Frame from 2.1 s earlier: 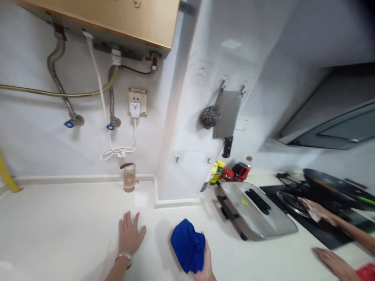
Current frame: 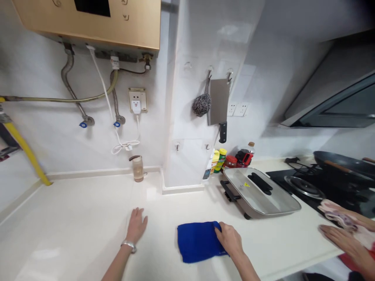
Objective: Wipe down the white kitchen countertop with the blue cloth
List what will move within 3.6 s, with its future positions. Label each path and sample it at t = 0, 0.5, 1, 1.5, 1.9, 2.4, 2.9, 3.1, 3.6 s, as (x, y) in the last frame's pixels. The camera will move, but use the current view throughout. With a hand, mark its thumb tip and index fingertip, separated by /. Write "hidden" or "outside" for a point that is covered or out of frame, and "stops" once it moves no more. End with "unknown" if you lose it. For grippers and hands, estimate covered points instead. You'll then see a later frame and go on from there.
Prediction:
blue cloth: (199, 241) (192, 240) (227, 226) (214, 199) (172, 211) (196, 251) (260, 249) (246, 231) (175, 214)
right hand: (215, 226)/(215, 230) (180, 242)/(180, 225) (216, 217)/(221, 208) (204, 194)/(210, 190) (161, 213)/(165, 201) (187, 269)/(180, 245) (243, 237)/(247, 226) (233, 220)/(241, 215) (161, 216)/(165, 204)

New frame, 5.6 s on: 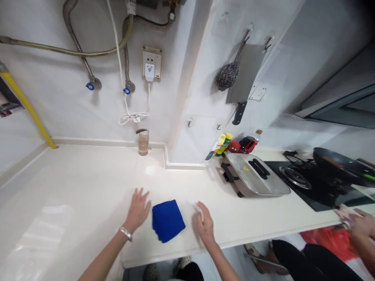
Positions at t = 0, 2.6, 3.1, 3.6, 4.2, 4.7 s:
blue cloth: (168, 220) (156, 155) (158, 177) (193, 208) (97, 214) (112, 185)
left hand: (149, 202)/(148, 194) (161, 156)/(162, 151) (165, 180)/(165, 171) (203, 222)/(203, 204) (109, 217)/(107, 204) (125, 180)/(115, 176)

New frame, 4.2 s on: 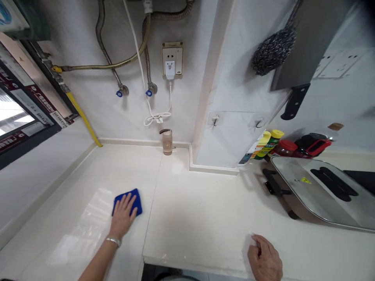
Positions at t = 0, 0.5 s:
blue cloth: (127, 203) (140, 179)
left hand: (136, 208)/(135, 196) (150, 176)/(142, 172)

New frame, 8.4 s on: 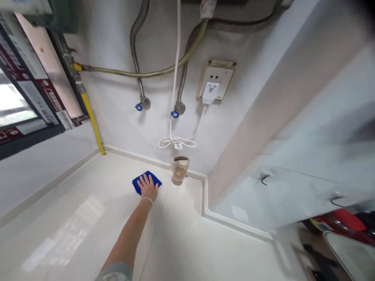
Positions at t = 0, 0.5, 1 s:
blue cloth: (146, 183) (149, 228) outside
left hand: (157, 184)/(150, 176) (159, 237)/(155, 219) outside

